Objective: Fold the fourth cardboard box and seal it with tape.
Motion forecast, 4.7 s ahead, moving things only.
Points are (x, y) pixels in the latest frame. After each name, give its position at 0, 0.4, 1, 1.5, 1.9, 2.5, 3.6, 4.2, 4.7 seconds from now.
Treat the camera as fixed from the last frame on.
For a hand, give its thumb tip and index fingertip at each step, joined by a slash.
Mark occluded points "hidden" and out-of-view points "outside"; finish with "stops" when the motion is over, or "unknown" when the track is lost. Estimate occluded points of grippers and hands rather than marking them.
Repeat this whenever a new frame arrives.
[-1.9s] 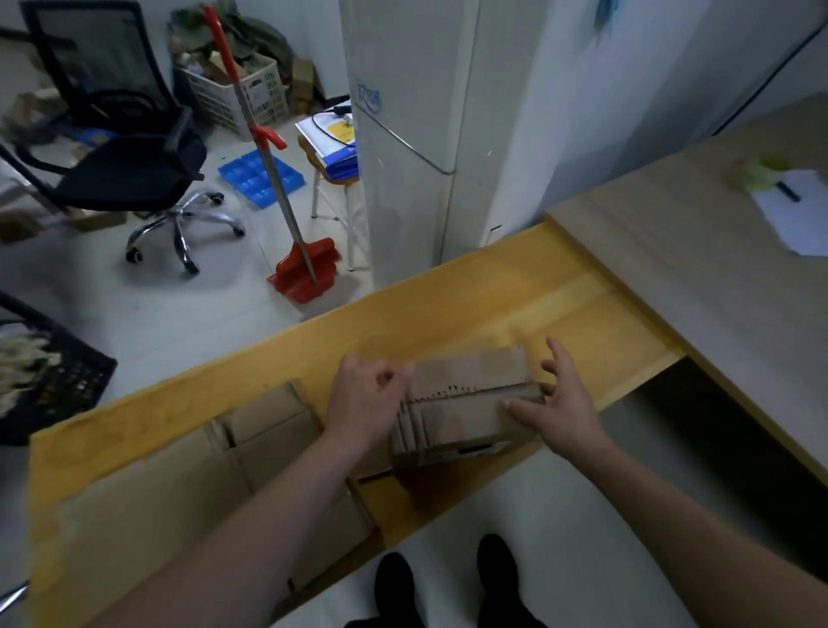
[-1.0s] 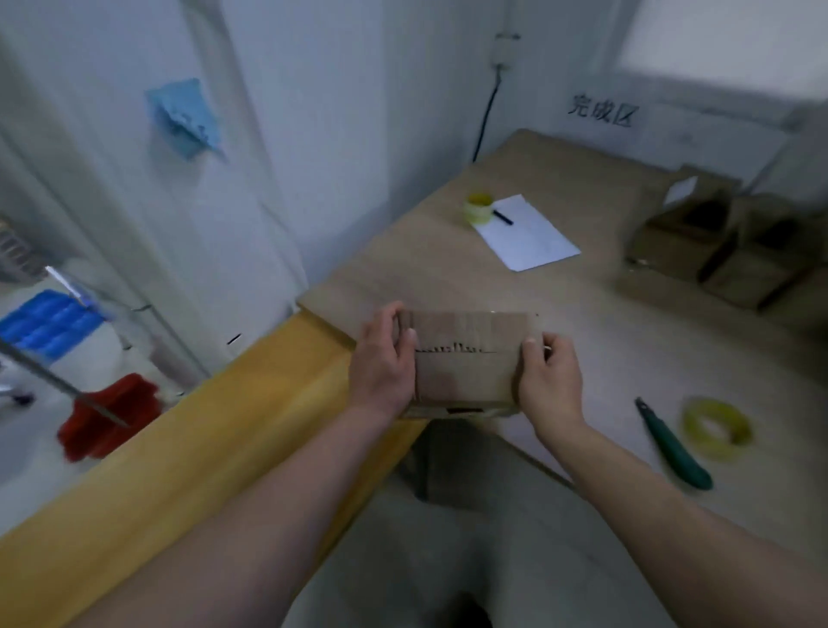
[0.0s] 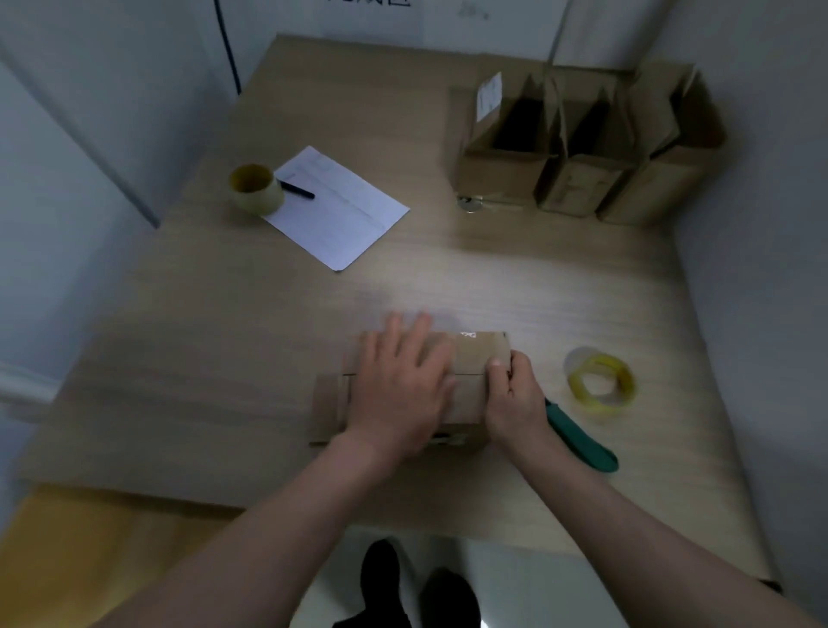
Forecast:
small brown cardboard box: (440, 386) (434, 385) (434, 390) (425, 409) (425, 408) (425, 408) (412, 407) (416, 399) (429, 397)
narrow yellow tape roll: (600, 382) (600, 382) (514, 320) (453, 354) (449, 355) (440, 346) (402, 365) (400, 364) (434, 364)
left hand: (445, 375)/(435, 352) (452, 382)/(447, 365) (441, 372)/(431, 366) (414, 326)/(424, 308) (433, 325)/(442, 326) (388, 318)/(393, 330) (311, 372)/(317, 388) (323, 364)/(302, 343) (350, 351)/(357, 329)
right hand: (497, 355)/(493, 358) (577, 373)/(575, 352) (545, 323)/(533, 331) (473, 343)/(472, 359) (467, 342)/(462, 357) (435, 367)/(452, 354) (410, 371)/(422, 366) (412, 374)/(421, 368) (444, 343)/(455, 353)

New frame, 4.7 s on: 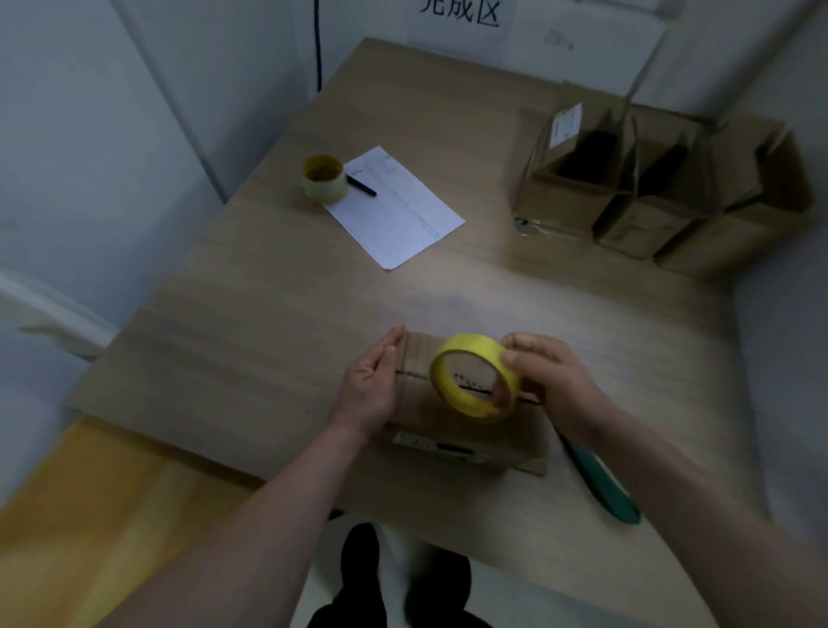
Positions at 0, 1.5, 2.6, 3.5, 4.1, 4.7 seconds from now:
small brown cardboard box: (459, 408) (469, 366) (463, 337) stops
narrow yellow tape roll: (475, 377) (531, 472) (459, 446) (453, 449) (454, 459) (453, 483)
green utility knife: (600, 479) hidden hidden (583, 464) (499, 429) (510, 440)
left hand: (391, 348)/(401, 328) (482, 323)/(469, 286) (467, 428)/(448, 411) (457, 406)/(462, 418) (453, 412)/(456, 433) (455, 423)/(463, 450)
right hand: (493, 358)/(499, 370) (502, 393)/(507, 351) (464, 358)/(491, 347) (588, 478)/(598, 469) (502, 437)/(501, 424) (505, 431)/(502, 420)

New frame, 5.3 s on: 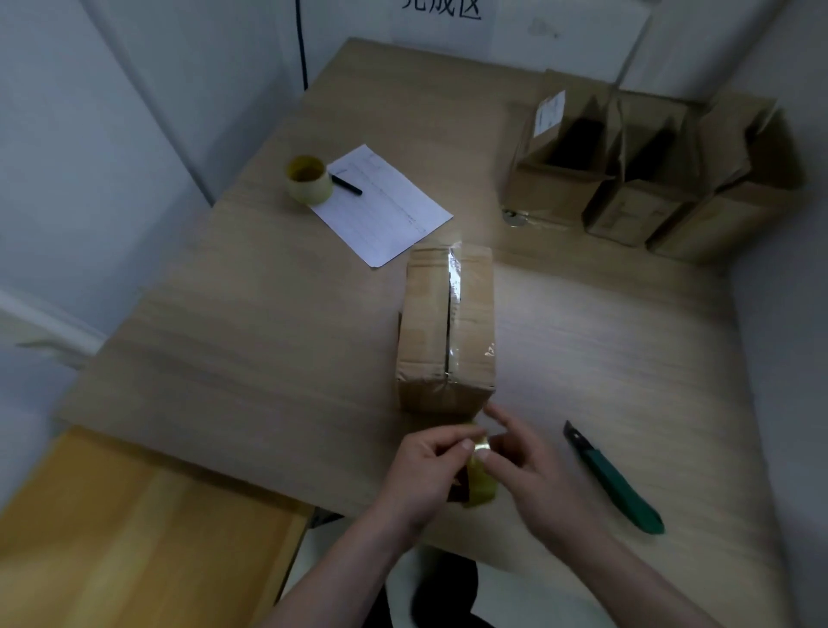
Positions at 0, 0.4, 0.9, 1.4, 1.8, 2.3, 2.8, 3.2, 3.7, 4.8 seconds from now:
narrow yellow tape roll: (477, 473) (480, 498) (511, 482) (512, 465) (489, 501) (492, 467) (517, 398) (512, 391) (502, 371) (501, 376)
left hand: (469, 441)/(488, 429) (469, 460)/(473, 420) (470, 380)/(471, 343) (443, 392)/(458, 318) (462, 448)/(464, 449) (411, 405)/(415, 426) (393, 371)/(392, 384) (392, 363)/(391, 374) (461, 363)/(452, 310) (470, 405)/(462, 355)
right hand: (474, 450)/(479, 405) (472, 448)/(461, 450) (513, 440)/(507, 448) (500, 413)/(495, 424) (455, 454)/(452, 463) (495, 464)/(483, 397) (505, 389)/(496, 354) (492, 381)/(489, 345) (478, 380)/(480, 355) (481, 391)/(487, 362)

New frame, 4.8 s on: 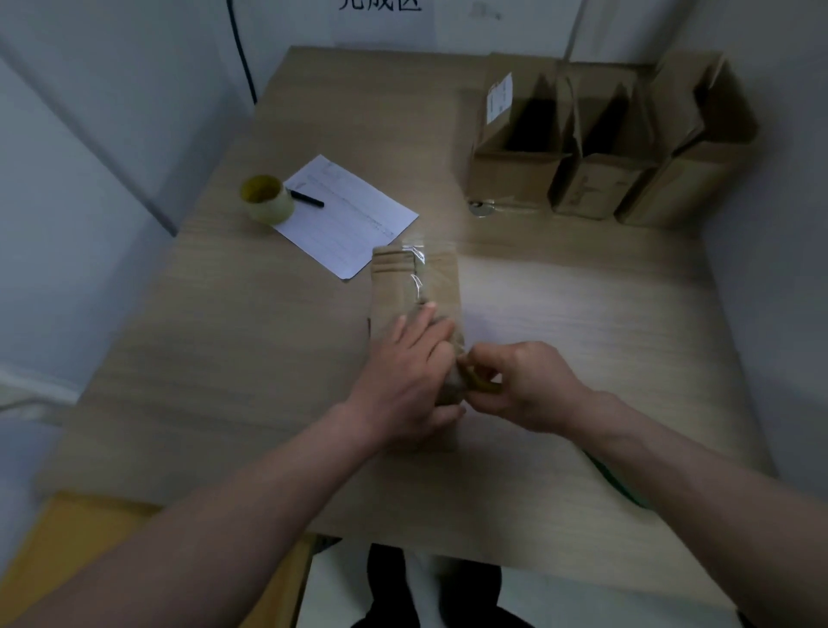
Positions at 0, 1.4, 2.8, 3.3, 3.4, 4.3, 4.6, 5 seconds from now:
small brown cardboard box: (417, 330) (402, 350) (403, 352) (403, 351) (402, 351) (391, 349) stops
narrow yellow tape roll: (480, 375) (519, 341) (527, 330) (525, 329) (526, 322) (528, 312) (524, 326) (472, 319)
green utility knife: (615, 478) (590, 445) (588, 432) (604, 458) (609, 466) stops
left hand: (454, 409)/(439, 358) (495, 363)/(499, 346) (505, 356)/(505, 338) (503, 353)/(504, 339) (500, 354)/(499, 343) (479, 378)/(479, 333) (471, 354)/(485, 330) (449, 400)/(416, 345)
right hand: (462, 394)/(464, 363) (586, 469)/(598, 442) (595, 445)/(598, 424) (515, 372)/(527, 322) (497, 363)/(501, 322) (503, 340)/(502, 343) (519, 340)/(521, 347) (465, 330)/(464, 331)

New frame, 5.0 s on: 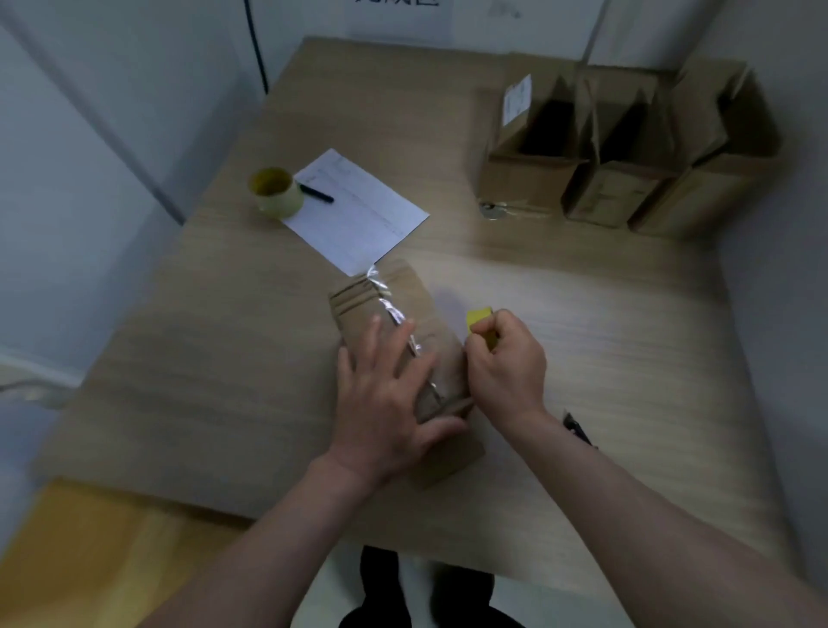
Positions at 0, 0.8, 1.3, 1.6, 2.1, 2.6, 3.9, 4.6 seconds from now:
small brown cardboard box: (401, 352) (404, 340) (416, 357) (419, 357) (404, 351) (416, 333) stops
narrow yellow tape roll: (484, 326) (476, 352) (490, 364) (516, 380) (571, 382) (559, 365) (463, 468) (529, 368)
left hand: (458, 408)/(426, 350) (432, 431)/(428, 368) (411, 349)/(392, 306) (478, 385)/(414, 308) (507, 364)/(456, 298) (443, 387)/(454, 340) (428, 424)/(428, 437) (387, 384)/(390, 391)
right hand: (477, 337)/(475, 338) (469, 350)/(472, 359) (479, 342)/(480, 357) (523, 347)/(521, 360) (577, 350)/(575, 365) (554, 353)/(556, 372) (444, 451)/(425, 439) (518, 365)/(497, 337)

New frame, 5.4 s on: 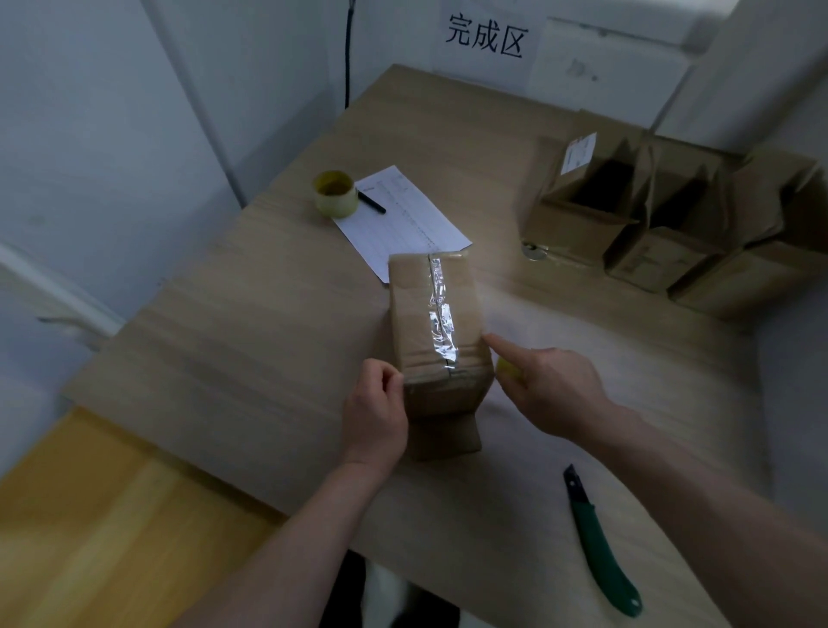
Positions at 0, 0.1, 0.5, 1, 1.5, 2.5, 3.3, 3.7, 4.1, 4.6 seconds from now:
small brown cardboard box: (440, 339) (436, 336) (436, 328) (431, 338) (434, 343) (427, 378) stops
narrow yellow tape roll: (510, 370) (495, 369) (496, 369) (485, 385) (478, 402) (485, 452) (528, 418) stops
green utility knife: (600, 544) (600, 544) (600, 544) (600, 544) (600, 544) (600, 544) (589, 519) (536, 548) (500, 530) (543, 520)
left hand: (392, 376)/(393, 380) (388, 368)/(384, 367) (446, 374)/(445, 339) (426, 370)/(430, 353) (444, 377)/(426, 345) (469, 458)/(489, 378) (491, 425)/(505, 412) (501, 433)/(508, 415) stops
right hand: (497, 362)/(480, 323) (490, 365)/(470, 328) (483, 376)/(471, 333) (465, 404)/(468, 354) (451, 402)/(460, 371) (480, 470)/(476, 417) (572, 545)/(603, 509) (511, 561)/(520, 525) (487, 534)/(483, 507) (531, 539)/(546, 516)

